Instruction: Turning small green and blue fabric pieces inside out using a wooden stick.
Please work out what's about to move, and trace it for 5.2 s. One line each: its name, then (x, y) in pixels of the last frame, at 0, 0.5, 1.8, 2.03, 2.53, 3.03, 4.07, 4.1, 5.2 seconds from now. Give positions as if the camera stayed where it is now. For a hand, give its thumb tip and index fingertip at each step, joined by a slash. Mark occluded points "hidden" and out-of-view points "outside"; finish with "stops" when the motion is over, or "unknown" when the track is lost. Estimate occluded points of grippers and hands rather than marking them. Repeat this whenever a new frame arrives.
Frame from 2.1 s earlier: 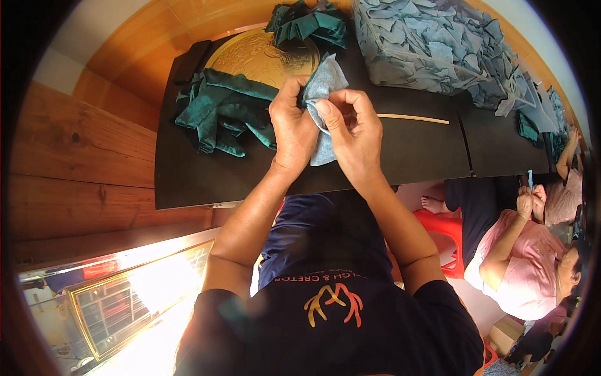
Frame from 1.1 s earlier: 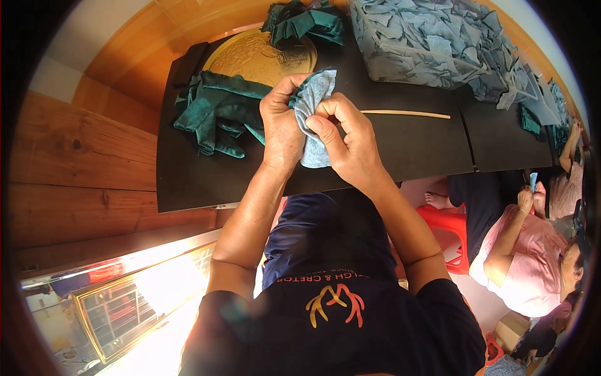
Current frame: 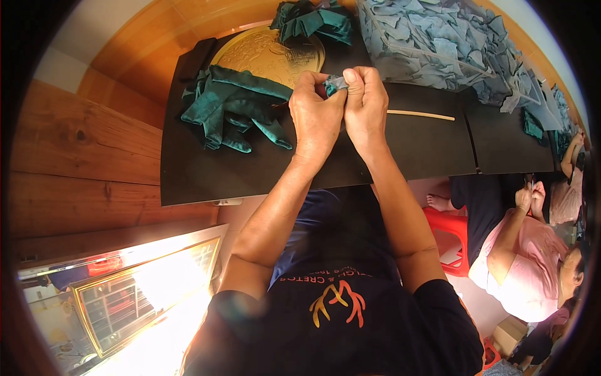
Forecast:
green and blue fabric piece: (335, 86) (328, 105) (347, 91) (341, 96) (341, 96) (342, 98) (349, 101) (349, 102) (344, 104)
left hand: (340, 88)/(326, 82) (328, 98)/(328, 99) (327, 98)/(336, 104) (323, 89)/(335, 103) (320, 91)/(337, 107) (321, 92)/(331, 110) (326, 94)/(352, 108) (327, 95)/(354, 109) (312, 91)/(329, 135)
right hand: (347, 70)/(350, 77) (332, 78)/(338, 85) (333, 73)/(329, 79) (340, 72)/(335, 78) (338, 105)/(355, 92) (338, 108)/(358, 95) (350, 108)/(366, 102) (351, 108)/(367, 102) (356, 91)/(347, 79)

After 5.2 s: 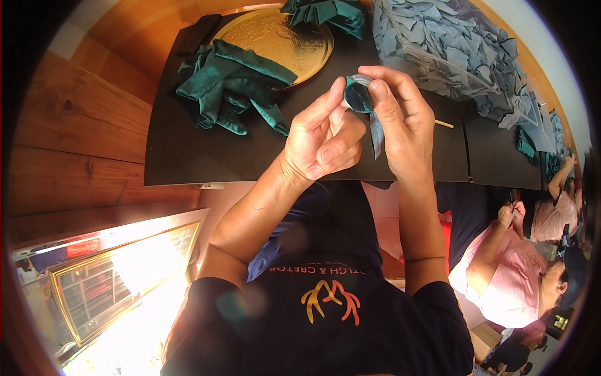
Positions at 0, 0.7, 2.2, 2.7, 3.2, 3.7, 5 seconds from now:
green and blue fabric piece: (360, 96) (363, 92) (363, 93) (374, 94) (407, 103) (390, 111) (370, 111)
left hand: (325, 77)/(343, 125) (331, 84)/(368, 107) (332, 80)/(321, 140) (350, 84)/(380, 106) (352, 107)/(358, 83) (358, 137)/(354, 142) (333, 58)/(361, 74)
right hand: (374, 85)/(365, 71) (371, 99)/(382, 88) (355, 103)/(374, 87) (369, 96)/(368, 69) (447, 69)/(408, 55) (447, 66)/(422, 64) (397, 100)/(391, 83)

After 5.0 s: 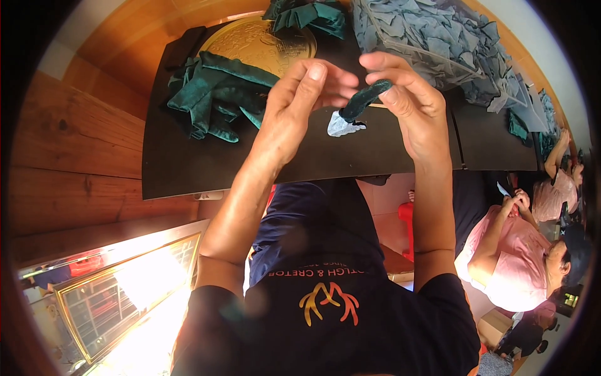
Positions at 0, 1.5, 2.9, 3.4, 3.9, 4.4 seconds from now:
green and blue fabric piece: (355, 106) (316, 78) (342, 121) (350, 114) (353, 133) (351, 131)
thin wooden stick: (380, 105) (344, 107) hidden hidden hidden hidden
left hand: (314, 59)/(343, 72) (304, 61)/(316, 67) (351, 101)/(348, 87) (358, 99)/(358, 83) (359, 120)/(360, 110) (362, 106)/(363, 93)
right hand: (380, 92)/(372, 77) (364, 127)/(364, 120) (364, 137)/(365, 126) (370, 132)/(377, 119) (373, 136)/(379, 128) (365, 141)/(360, 130)

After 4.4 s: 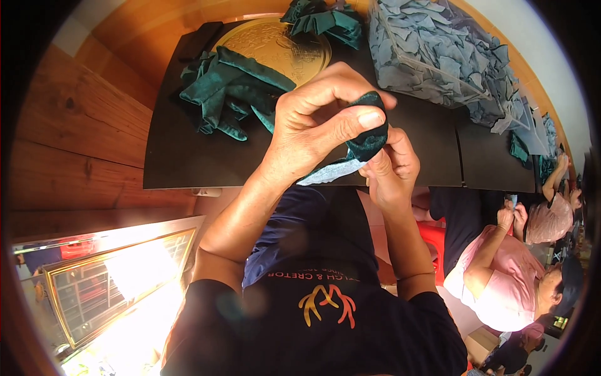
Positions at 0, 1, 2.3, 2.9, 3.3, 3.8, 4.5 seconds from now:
green and blue fabric piece: (364, 141) (368, 105) (331, 94) (345, 110) (381, 100) (374, 114) (370, 113)
thin wooden stick: hidden hidden (398, 132) (419, 136) stops
left hand: (378, 118)/(379, 106) (378, 108)/(371, 91) (323, 52)/(340, 66) (345, 74)/(360, 87) (366, 112)/(362, 105) (349, 96)/(359, 89) (360, 114)/(357, 106)
right hand: (373, 152)/(370, 141) (386, 131)/(389, 123) (403, 132)/(404, 128) (387, 79)/(378, 81) (414, 70)/(409, 76) (381, 112)/(369, 114) (372, 122)/(372, 104)

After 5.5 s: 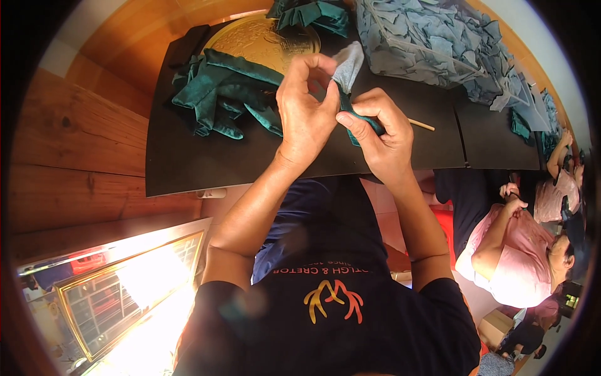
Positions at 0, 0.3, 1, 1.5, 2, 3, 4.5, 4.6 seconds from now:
green and blue fabric piece: (346, 94) (342, 96) (340, 83) (341, 84) (337, 80) (336, 78) (325, 77) (326, 77)
left hand: (334, 83)/(329, 70) (339, 73)/(334, 70) (342, 67)/(339, 69) (341, 84)/(336, 71) (331, 82)/(322, 74) stops
right hand: (341, 121)/(353, 114) (340, 120)/(350, 114) (342, 114)/(354, 114) (349, 88)/(361, 81) (337, 98)/(348, 94) (332, 102)/(343, 99) (329, 93)/(338, 88) (331, 90)/(339, 88)

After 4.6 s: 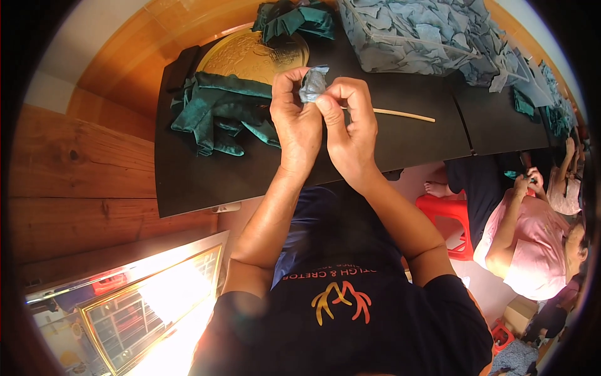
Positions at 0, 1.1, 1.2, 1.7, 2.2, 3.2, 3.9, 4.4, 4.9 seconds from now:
green and blue fabric piece: (314, 86) (347, 110) (349, 110) (351, 113) (353, 127) (352, 102) (388, 82) (445, 74) (338, 130)
left hand: (322, 93)/(312, 76) (324, 88)/(331, 109) (322, 89)/(330, 109) (330, 93)/(331, 105) (345, 113)/(360, 136) (317, 95)/(353, 96) (368, 118)/(360, 85) (338, 157)/(339, 154) (340, 97)/(370, 115)
right hand: (320, 99)/(327, 95) (351, 75)/(331, 84) (357, 74)/(334, 86) (349, 75)/(338, 85) (339, 86)/(330, 106) (368, 81)/(344, 82) (412, 50)/(380, 53) (465, 35)/(436, 35) (385, 102)/(346, 98)

